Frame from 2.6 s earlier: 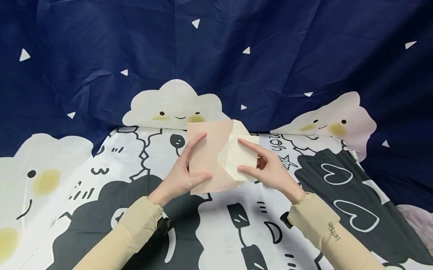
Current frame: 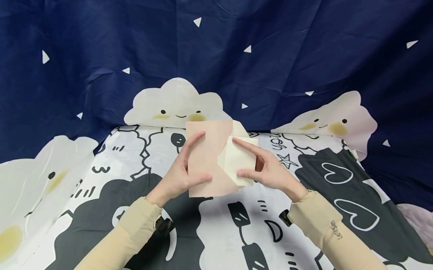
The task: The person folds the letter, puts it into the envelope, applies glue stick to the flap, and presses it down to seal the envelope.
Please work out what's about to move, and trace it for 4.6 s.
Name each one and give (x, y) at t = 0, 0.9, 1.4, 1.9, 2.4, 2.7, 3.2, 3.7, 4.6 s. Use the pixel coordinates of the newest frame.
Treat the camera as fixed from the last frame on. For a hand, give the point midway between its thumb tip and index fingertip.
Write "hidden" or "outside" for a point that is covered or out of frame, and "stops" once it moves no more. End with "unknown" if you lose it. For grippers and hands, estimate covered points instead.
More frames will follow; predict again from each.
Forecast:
folded cream letter: (240, 160) (237, 159) (234, 156) (233, 155) (232, 154) stops

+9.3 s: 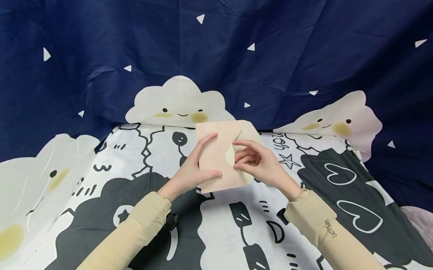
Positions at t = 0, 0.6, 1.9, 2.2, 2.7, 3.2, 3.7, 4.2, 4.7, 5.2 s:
pale pink envelope: (224, 155) (225, 156) (214, 139) (213, 139) (219, 147) (224, 154) (227, 144) (226, 149) stops
folded cream letter: (230, 156) (230, 157) (222, 134) (221, 135) (224, 140) (227, 145) (228, 135) (226, 139) stops
left hand: (224, 153) (226, 154) (213, 137) (211, 138) (208, 144) (210, 154) (213, 148) stops
right hand: (238, 156) (238, 156) (239, 148) (238, 148) (247, 149) (250, 151) (254, 145) (252, 149) stops

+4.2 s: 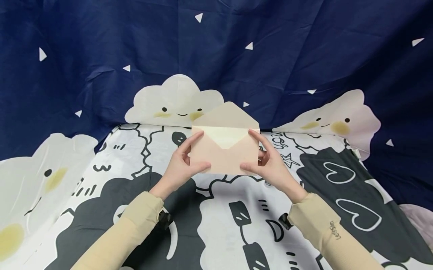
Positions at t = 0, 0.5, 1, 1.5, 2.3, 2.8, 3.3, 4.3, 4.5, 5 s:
pale pink envelope: (225, 148) (224, 147) (224, 148) (224, 152) (222, 162) (221, 167) (220, 169) (219, 172) stops
folded cream letter: (225, 138) (225, 138) (225, 139) (225, 143) (222, 154) (221, 159) (221, 161) (220, 164) stops
left hand: (211, 148) (209, 145) (211, 145) (211, 150) (211, 160) (211, 165) (211, 168) (210, 171) stops
right hand: (251, 148) (252, 148) (252, 149) (249, 154) (245, 164) (243, 168) (242, 170) (241, 173) stops

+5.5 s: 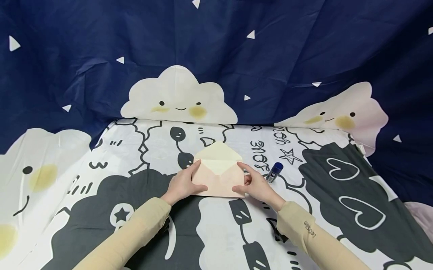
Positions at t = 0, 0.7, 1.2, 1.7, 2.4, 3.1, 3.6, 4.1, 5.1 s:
left hand: (209, 173) (209, 175) (209, 176) (209, 177) (209, 179) (209, 180) (210, 181) (211, 181) (222, 179)
right hand: (240, 175) (240, 176) (240, 178) (240, 178) (240, 180) (240, 181) (241, 182) (246, 179) (273, 164)

